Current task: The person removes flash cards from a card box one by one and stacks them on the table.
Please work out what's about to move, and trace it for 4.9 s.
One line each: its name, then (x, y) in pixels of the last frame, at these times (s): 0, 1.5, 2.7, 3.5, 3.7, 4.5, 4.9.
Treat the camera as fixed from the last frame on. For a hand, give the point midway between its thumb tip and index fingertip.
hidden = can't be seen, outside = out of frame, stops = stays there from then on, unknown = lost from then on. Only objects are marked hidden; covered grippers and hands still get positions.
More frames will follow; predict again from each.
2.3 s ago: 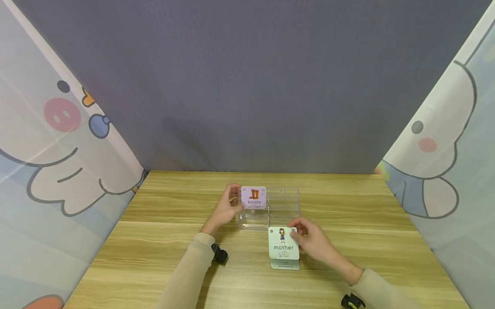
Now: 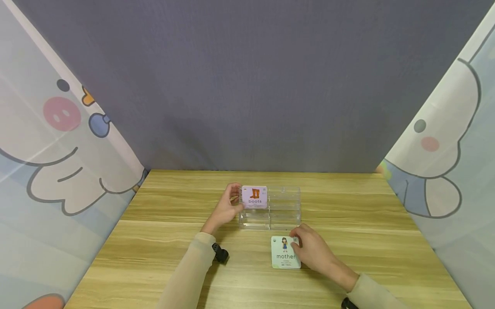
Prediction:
right hand: (292, 247) (291, 249) (290, 240) (284, 227) (284, 223) (281, 202) (275, 194)

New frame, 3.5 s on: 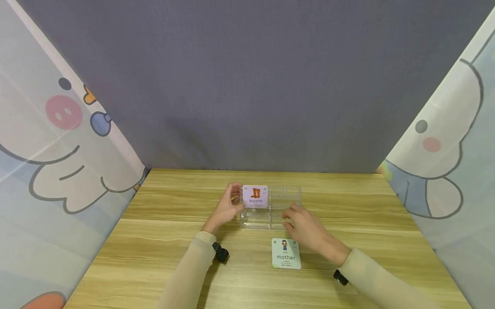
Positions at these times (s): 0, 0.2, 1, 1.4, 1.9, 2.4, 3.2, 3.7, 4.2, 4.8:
right hand: (285, 227) (285, 223) (282, 201) (276, 194) (271, 188) (265, 186) (262, 192) stops

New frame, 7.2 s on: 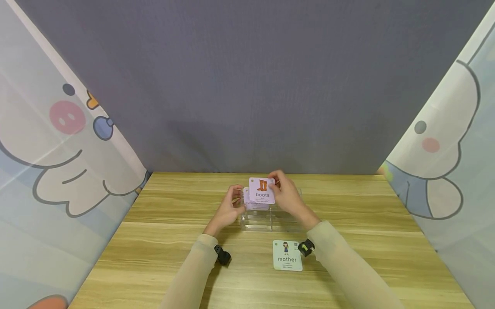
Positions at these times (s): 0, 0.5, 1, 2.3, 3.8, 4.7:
purple "boots" flash card: (262, 191) (264, 191) (266, 192) (273, 197) (283, 206) (288, 213)
right hand: (269, 183) (272, 183) (275, 185) (283, 189) (294, 199) (299, 206)

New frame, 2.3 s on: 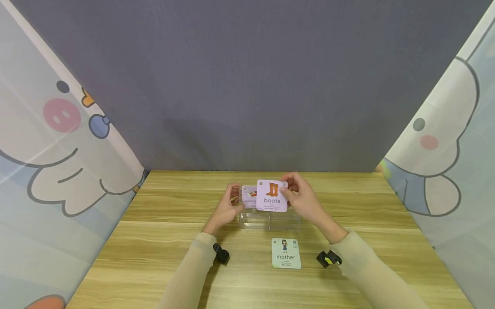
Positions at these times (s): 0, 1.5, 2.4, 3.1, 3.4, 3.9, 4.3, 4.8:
purple "boots" flash card: (271, 196) (282, 204) (287, 211) (291, 219) (291, 220) (291, 226) (290, 230) (289, 235)
right hand: (281, 187) (293, 197) (298, 204) (302, 211) (302, 213) (301, 219) (300, 223) (298, 229)

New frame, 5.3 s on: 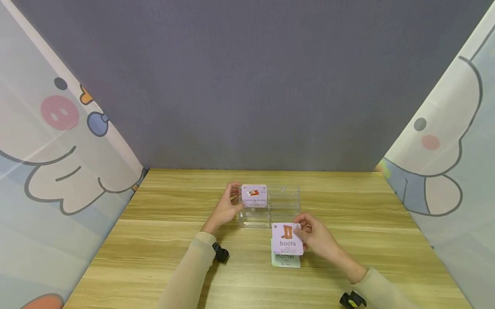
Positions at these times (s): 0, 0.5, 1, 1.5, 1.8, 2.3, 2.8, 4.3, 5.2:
purple "boots" flash card: (287, 239) (287, 241) (286, 245) (286, 249) stops
right hand: (296, 233) (295, 235) (294, 239) (292, 243) (292, 243) (292, 245) (292, 247) (290, 232) (282, 211)

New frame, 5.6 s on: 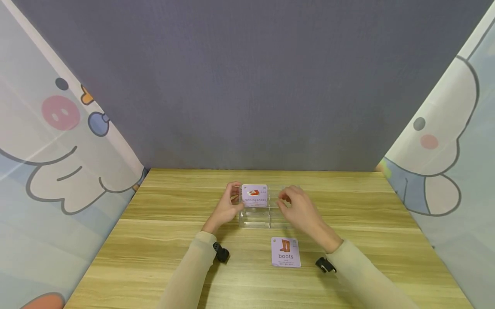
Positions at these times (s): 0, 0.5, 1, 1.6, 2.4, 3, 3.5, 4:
right hand: (278, 205) (275, 197) (271, 191) (267, 187) (262, 188) stops

